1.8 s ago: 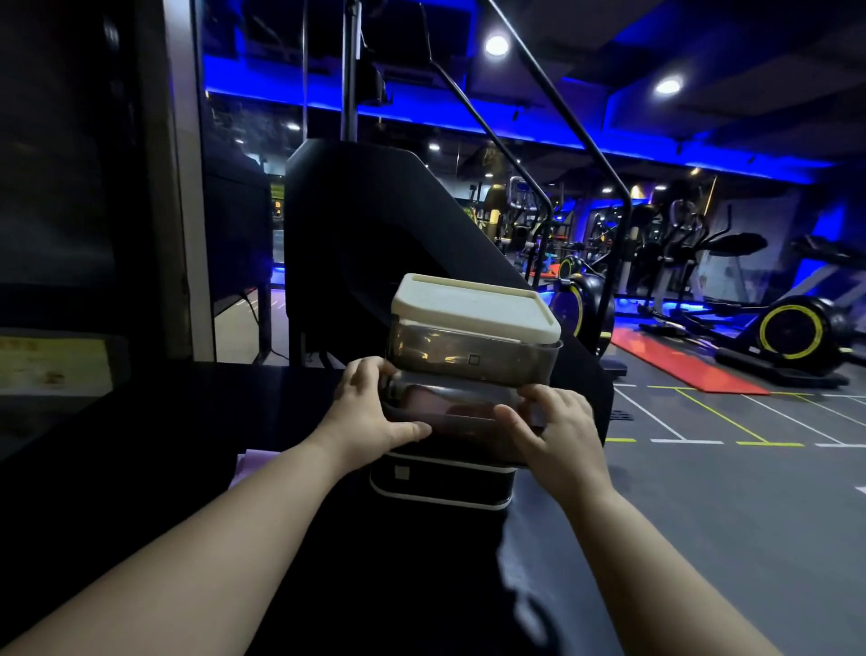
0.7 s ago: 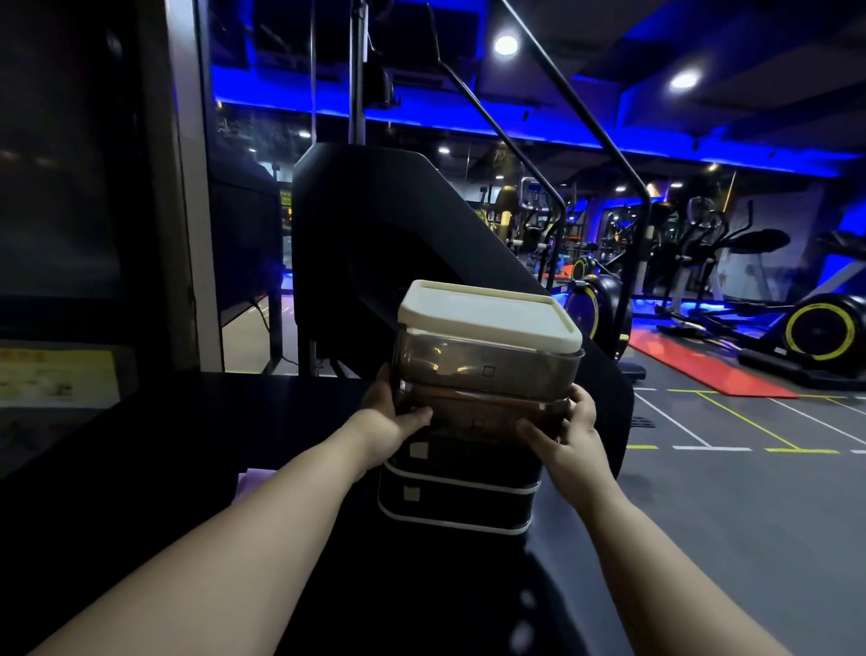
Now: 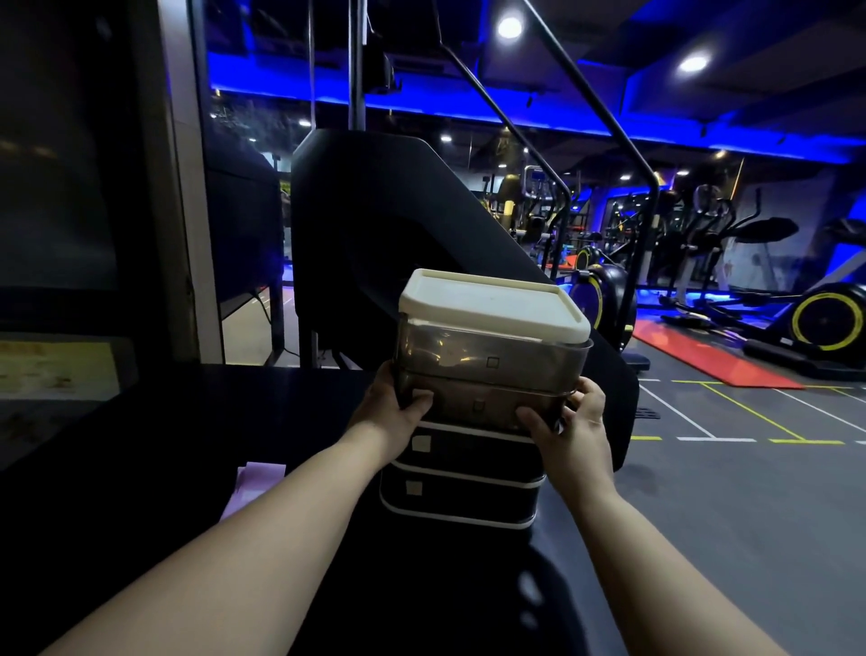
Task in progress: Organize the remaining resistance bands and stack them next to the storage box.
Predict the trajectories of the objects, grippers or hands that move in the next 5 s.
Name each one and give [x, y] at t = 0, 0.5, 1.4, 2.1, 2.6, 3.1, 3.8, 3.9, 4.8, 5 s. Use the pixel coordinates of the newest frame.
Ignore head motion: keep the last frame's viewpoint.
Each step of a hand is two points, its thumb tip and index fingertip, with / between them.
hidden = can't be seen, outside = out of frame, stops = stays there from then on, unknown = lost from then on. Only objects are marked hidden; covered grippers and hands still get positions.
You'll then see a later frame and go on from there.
translucent drawer with large sticker: [491, 358] [490, 367] [497, 389] stops
purple resistance bands: [253, 488] [253, 488] [253, 488] [253, 488] [253, 488] [236, 606] [220, 615] [217, 615] [393, 565] [438, 577]
left hand: [431, 392]/[411, 358] [434, 385]/[393, 336] [433, 391]/[389, 357] [305, 515]/[276, 509] [176, 593]/[159, 616] [198, 600]/[172, 629] [191, 564]/[171, 543] [189, 551]/[174, 528] [346, 562]/[357, 485] [391, 602]/[396, 558]
right hand: [521, 412]/[567, 380] [523, 410]/[572, 384] [539, 424]/[587, 404] [392, 506]/[421, 499] [258, 586]/[257, 605] [239, 599]/[243, 612] [212, 587]/[233, 585] [210, 575]/[261, 552] [384, 631]/[386, 568] [447, 636]/[445, 586]

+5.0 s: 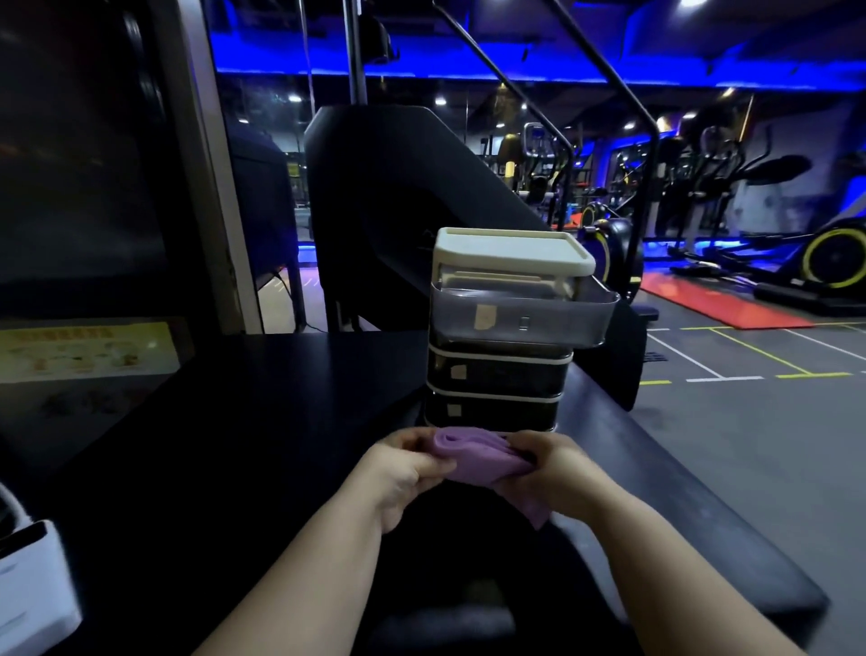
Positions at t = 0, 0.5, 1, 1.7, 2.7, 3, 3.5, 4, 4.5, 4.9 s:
translucent drawer with large sticker: [522, 315] [522, 315] [522, 315] [522, 315] [522, 315] [518, 309] [514, 299] [513, 292] stops
purple resistance bands: [484, 461] [475, 489] [479, 484] [489, 276] [509, 294] [528, 316] hidden hidden hidden hidden
left hand: [453, 472]/[454, 442] [452, 515]/[439, 471] [437, 489]/[437, 466] [438, 276]/[438, 255] [470, 272]/[467, 265] [495, 276]/[456, 233] [478, 286]/[423, 241] [474, 281]/[428, 245] [480, 323]/[430, 285] [472, 400]/[435, 344]
right hand: [497, 492]/[491, 463] [506, 515]/[491, 465] [528, 497]/[508, 462] [545, 275]/[531, 249] [538, 283]/[538, 294] [548, 258]/[555, 267] [553, 300]/[598, 251] [545, 289]/[572, 270] [531, 332]/[568, 299] [528, 412]/[561, 345]

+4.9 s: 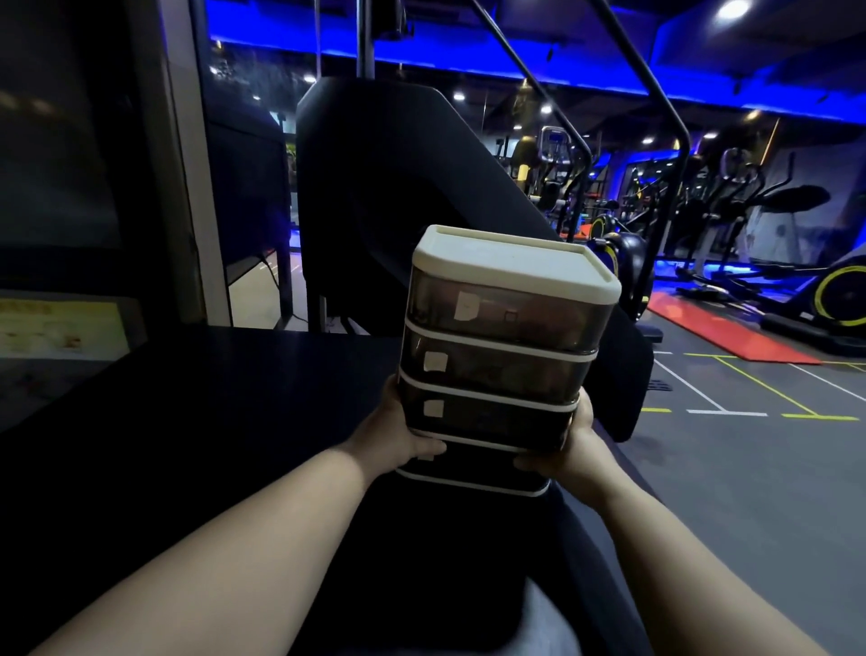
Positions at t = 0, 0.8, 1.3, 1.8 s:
white-framed four-drawer storage box: [495, 365] [461, 336] [447, 318] [449, 316]
translucent drawer with large sticker: [507, 314] [471, 289] [456, 273] [458, 275]
translucent drawer with reddish contents: [492, 369] [459, 340] [447, 319] [447, 320]
left hand: [448, 444]/[411, 367] [418, 406]/[383, 360] [410, 382]/[376, 342] [408, 382]/[373, 343]
right hand: [516, 466]/[564, 383] [484, 422]/[516, 362] [468, 398]/[492, 351] [470, 400]/[488, 363]

